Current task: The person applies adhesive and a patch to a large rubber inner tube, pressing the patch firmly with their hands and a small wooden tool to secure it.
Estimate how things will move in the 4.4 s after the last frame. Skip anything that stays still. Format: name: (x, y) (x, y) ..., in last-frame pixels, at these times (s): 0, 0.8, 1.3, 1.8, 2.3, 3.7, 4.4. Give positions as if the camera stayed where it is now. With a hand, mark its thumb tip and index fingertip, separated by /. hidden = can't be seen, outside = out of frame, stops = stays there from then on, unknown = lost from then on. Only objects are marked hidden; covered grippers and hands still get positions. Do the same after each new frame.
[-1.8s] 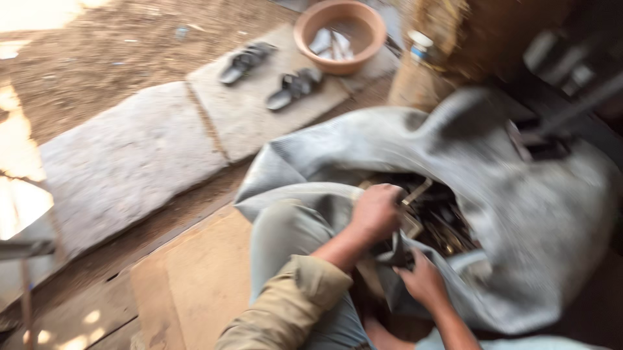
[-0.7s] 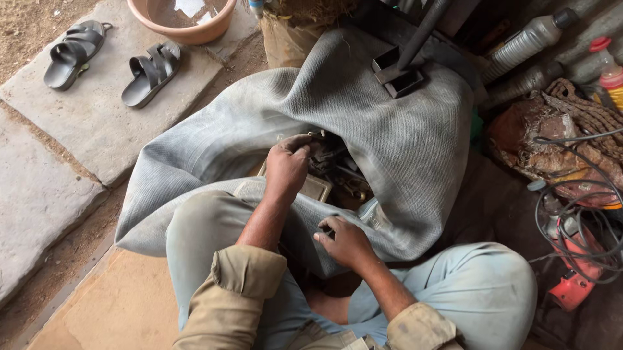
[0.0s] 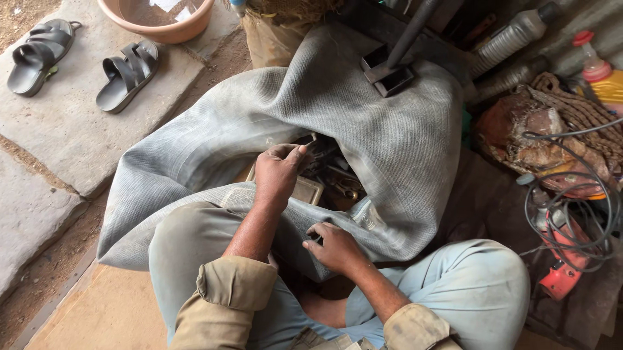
large grey rubber inner tube: (326, 107) (325, 110) (328, 108) (328, 109) (335, 111) (346, 123) (346, 130)
thin L-shaped metal rod: (308, 143) (309, 146) (312, 145) (312, 147) (315, 147) (313, 155) (313, 155)
left hand: (303, 146)/(305, 147) (304, 151)/(306, 149) (305, 154)/(307, 153) (306, 156)/(309, 154) (305, 155)/(308, 156) (363, 264)/(371, 259) (325, 164)/(313, 166)
right hand: (306, 244)/(311, 233) (307, 247)/(311, 235) (307, 246)/(311, 234) (307, 247)/(312, 234) (307, 246)/(313, 233) (307, 253)/(307, 230) (308, 256)/(320, 249)

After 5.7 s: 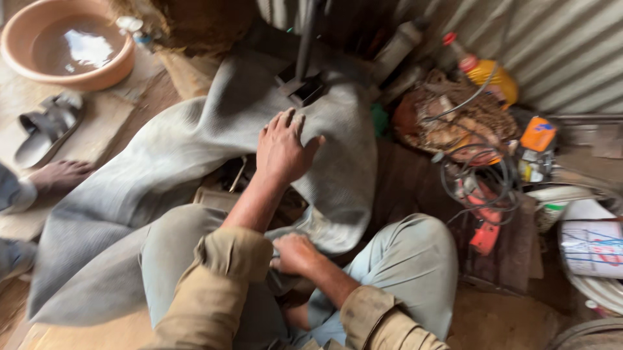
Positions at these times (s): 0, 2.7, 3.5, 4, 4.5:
large grey rubber inner tube: (258, 131) (264, 155) (279, 140) (283, 148) (279, 150)
left hand: (321, 140)/(300, 114) (292, 142)/(274, 112) (303, 127)/(272, 93) (303, 118)/(276, 85) (300, 120)/(271, 90)
right hand: (273, 264)/(277, 250) (295, 214)/(298, 213) (313, 115)/(344, 81) (312, 120)/(343, 87) (309, 130)/(340, 91)

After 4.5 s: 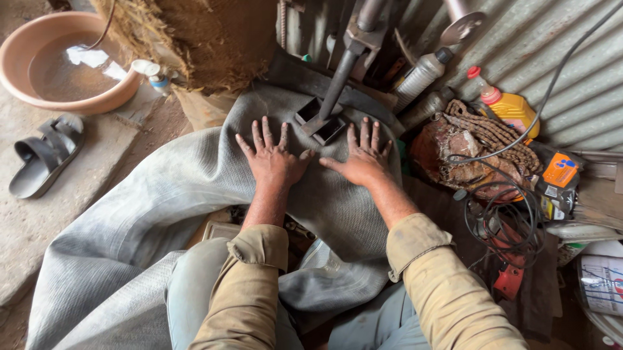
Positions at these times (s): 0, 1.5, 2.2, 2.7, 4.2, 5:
large grey rubber inner tube: (290, 183) (275, 175) (267, 182) (269, 181) (284, 184) (287, 186)
left hand: (313, 153)/(283, 122) (254, 180)/(217, 137) (261, 170)/(230, 132) (262, 169)/(233, 129) (312, 163)/(306, 139) (304, 189)/(295, 169)
right hand: (322, 163)/(354, 122) (330, 173)/(368, 121) (314, 180)/(356, 131) (314, 178)/(357, 131) (318, 167)/(331, 155) (321, 169)/(333, 147)

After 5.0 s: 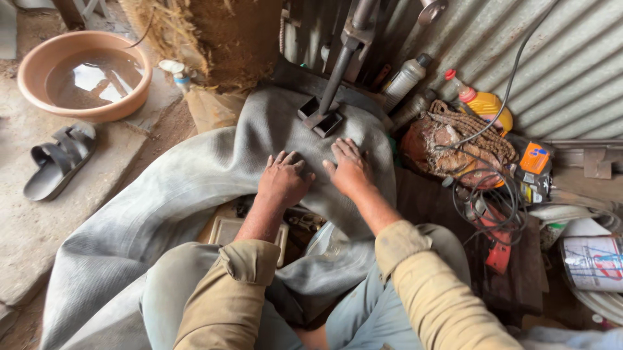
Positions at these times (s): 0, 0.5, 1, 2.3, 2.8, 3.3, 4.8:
large grey rubber inner tube: (297, 175) (282, 168) (280, 170) (286, 169) stops
thin L-shaped metal rod: (262, 213) (262, 213) (262, 213) (262, 213) (262, 213) (262, 213) (263, 194)
left hand: (313, 176)/(304, 160) (243, 183)/(228, 161) (253, 180)/(238, 163) (260, 187)/(235, 151) (239, 191)/(225, 189) (243, 211)/(242, 212) (268, 204)/(257, 208)
right hand: (325, 161)/(335, 142) (329, 164)/(338, 142) (325, 164)/(338, 149) (340, 139)/(347, 135) (337, 141)/(343, 138) (337, 148)/(342, 143) (334, 148)/(340, 144)

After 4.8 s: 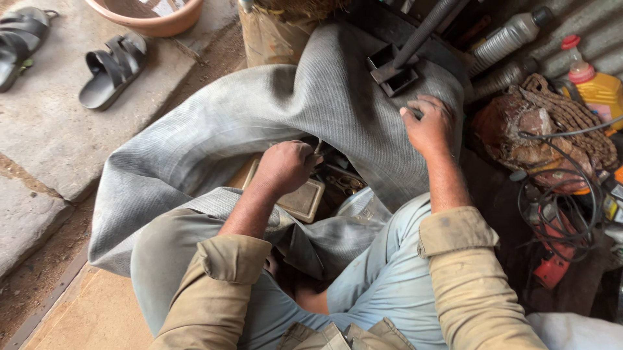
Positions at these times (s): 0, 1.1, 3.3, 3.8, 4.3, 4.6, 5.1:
right hand: (403, 111)/(410, 106) (412, 101)/(419, 95) unknown

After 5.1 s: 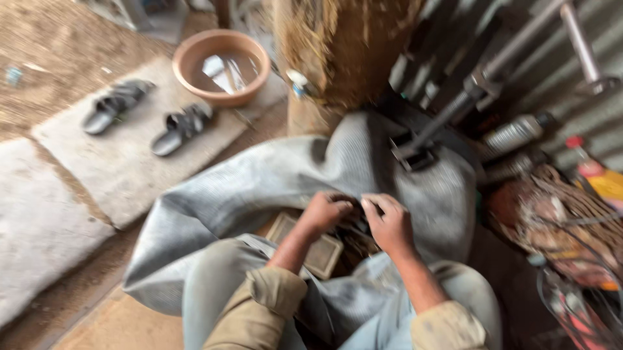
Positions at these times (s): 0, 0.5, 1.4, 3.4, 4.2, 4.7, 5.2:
left hand: (349, 205)/(355, 204) (344, 204)/(351, 199) (343, 204)/(349, 201) (340, 204)/(338, 208) (341, 199)/(348, 195) stops

